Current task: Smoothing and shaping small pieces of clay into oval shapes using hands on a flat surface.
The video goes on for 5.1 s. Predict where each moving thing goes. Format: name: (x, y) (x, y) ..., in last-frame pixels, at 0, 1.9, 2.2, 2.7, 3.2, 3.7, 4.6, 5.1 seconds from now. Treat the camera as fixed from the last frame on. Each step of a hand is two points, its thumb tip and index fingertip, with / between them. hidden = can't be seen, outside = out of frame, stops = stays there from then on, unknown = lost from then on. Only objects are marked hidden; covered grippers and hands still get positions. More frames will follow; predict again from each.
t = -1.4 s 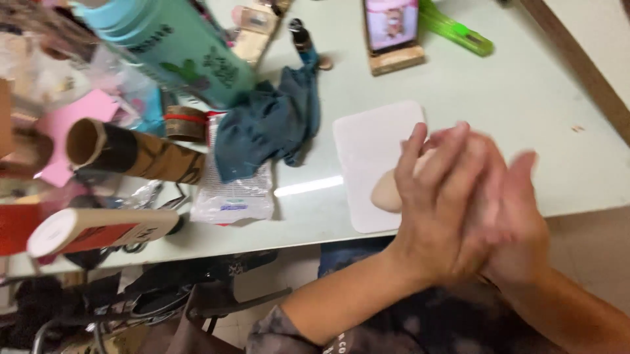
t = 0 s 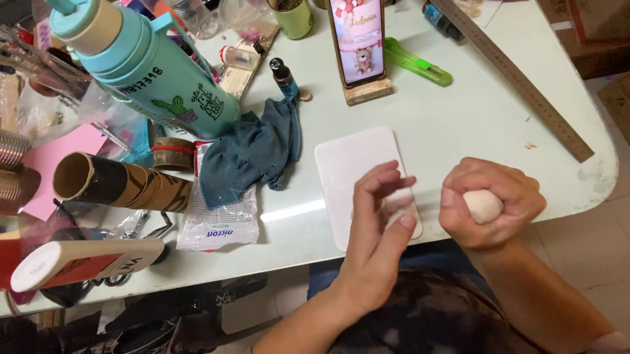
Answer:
smooth oval clay piece: (398, 205) (368, 198) (357, 189) (343, 192) (340, 193) (335, 174) (336, 185) (331, 193)
rough clay lump: (481, 206) hidden (438, 239) (447, 268) (439, 230) (428, 183) stops
white plastic board: (366, 187) (351, 165) (349, 181) (344, 186) (352, 194) stops
left hand: (410, 220)/(399, 175) (385, 221)/(356, 158) (384, 214)/(329, 155) (361, 226)/(324, 158) (344, 214)/(321, 169) (332, 198)/(316, 158) (326, 189)/(327, 171) (300, 186)/(317, 169)

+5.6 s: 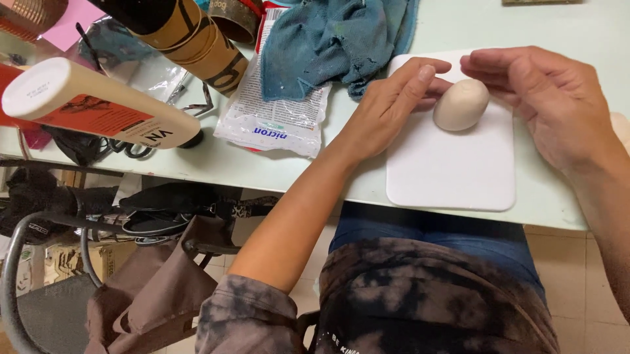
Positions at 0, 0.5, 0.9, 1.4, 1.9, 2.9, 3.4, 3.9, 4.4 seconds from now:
smooth oval clay piece: (461, 104) (467, 103) (466, 104) (466, 108) (464, 109) (464, 113) (448, 133) (419, 122) (544, 88)
left hand: (427, 73)/(452, 74) (446, 112)/(466, 78) (448, 113)/(464, 84) (447, 112)/(464, 85) (446, 112)/(464, 84) (426, 124)/(433, 85) (417, 163)/(405, 123) (401, 160)/(398, 124) (368, 174)/(383, 131)
right hand: (512, 64)/(476, 58) (492, 99)/(492, 73) (479, 110)/(479, 77) (493, 97)/(478, 80) (482, 116)/(475, 84) (470, 135)/(464, 81) (444, 127)/(432, 95) (420, 130)/(409, 74) (543, 118)/(539, 67)

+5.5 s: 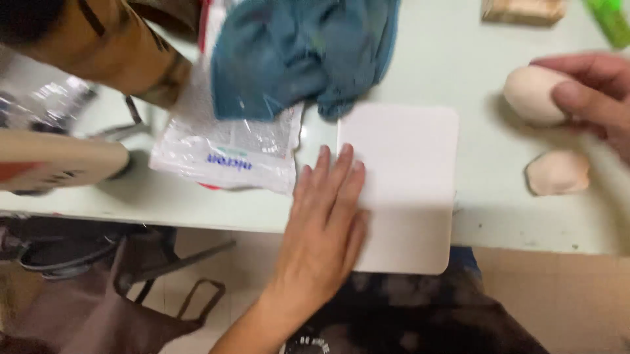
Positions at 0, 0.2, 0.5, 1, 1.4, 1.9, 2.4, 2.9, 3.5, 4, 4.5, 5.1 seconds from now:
smooth oval clay piece: (537, 95) (533, 154) (538, 211) (584, 217) (544, 154) (462, 177) (453, 182) (505, 181) (565, 132) (536, 101) (570, 119) (609, 203)
left hand: (368, 215)/(364, 168) (462, 232)/(455, 159) (560, 190)/(595, 162) (623, 209)/outside (478, 192)/(483, 148) (381, 195)/(369, 158) (379, 194)/(369, 157) (478, 223)/(477, 164) (489, 174)/(499, 135) (481, 187)/(483, 163) (507, 174)/(502, 122) outside
right hand: (562, 93)/(537, 70) (580, 135)/(513, 131) (557, 185)/(485, 170) (527, 217)/(545, 174) (545, 174)/(528, 123) (444, 194)/(431, 172) (427, 178)/(449, 155) (549, 158)/(486, 153) (545, 152)/(566, 99) (520, 123)/(521, 78) (620, 103)/(555, 94) outside/(560, 158)

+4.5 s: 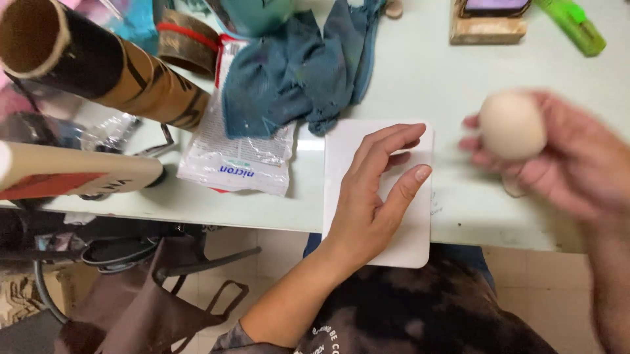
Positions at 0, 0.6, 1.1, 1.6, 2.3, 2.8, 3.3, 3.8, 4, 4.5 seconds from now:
smooth oval clay piece: (512, 125) (511, 194) (529, 204) (514, 213) (594, 223) (560, 254) (518, 261) (488, 210) (478, 194) (473, 216)
left hand: (423, 172)/(423, 131) (510, 173)/(545, 156) (534, 185)/(573, 171) (519, 190)/(562, 196) (605, 253)/(606, 154) (532, 267)/(522, 94) (497, 279)/(510, 91) (442, 176)/(474, 88) (421, 156)/(473, 111) (434, 130)/(506, 120)
right hand: (545, 110)/(502, 103) (556, 179)/(487, 159) (526, 217)/(500, 155) (548, 190)/(488, 169) outside outside (570, 288)/(552, 129) outside outside (450, 266)/(484, 169)

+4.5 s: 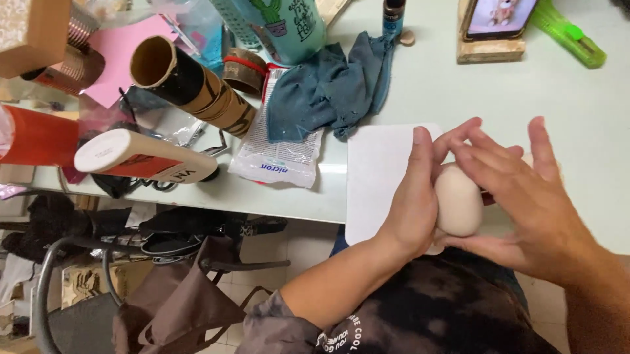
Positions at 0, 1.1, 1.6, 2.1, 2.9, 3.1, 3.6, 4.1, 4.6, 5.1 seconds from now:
smooth oval clay piece: (458, 200) (485, 193) (497, 196) (495, 203) (494, 210) (499, 215) (493, 176) (485, 145) (488, 137) (487, 125)
left hand: (419, 129)/(486, 123) (428, 167)/(428, 102) (447, 166)/(489, 173) (461, 183)/(504, 158) (447, 160)/(501, 159) (452, 168)/(496, 168) (450, 174)/(474, 163) (472, 178)/(463, 148) (468, 154)/(456, 100) (492, 128)/(479, 88)
right hand: (445, 248)/(461, 158) (552, 142)/(487, 128) outside (589, 160)/(574, 77) (526, 250)/(513, 182) (518, 241)/(503, 192) (510, 205)/(470, 163) (503, 158)/(466, 133) (476, 175)/(499, 98) (487, 144)/(491, 101)

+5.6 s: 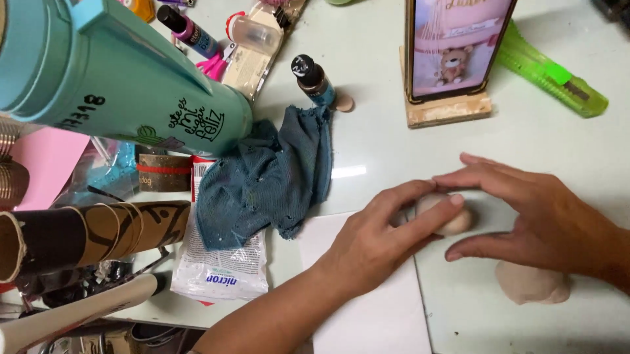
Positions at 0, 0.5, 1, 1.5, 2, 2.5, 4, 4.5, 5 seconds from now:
smooth oval clay piece: (445, 213) (439, 212) (436, 210) (434, 214) (435, 214) (434, 216) (433, 217) (394, 253) outside
white plastic board: (364, 293) (364, 293) (364, 293) (364, 293) (364, 293) (364, 293) (364, 293) (364, 293) outside
left hand: (432, 237)/(451, 208) (429, 226)/(442, 206) (427, 233)/(437, 208) (429, 244)/(427, 198) (425, 231)/(427, 195) (424, 230)/(427, 196) (419, 229)/(427, 195) (359, 188)/(421, 161) outside
right hand: (455, 263)/(441, 185) (442, 237)/(432, 185) (436, 228)/(429, 189) (452, 234)/(436, 193) (453, 231)/(436, 193) (444, 232)/(435, 195) (449, 224)/(437, 201) (410, 294)/(399, 215) unknown

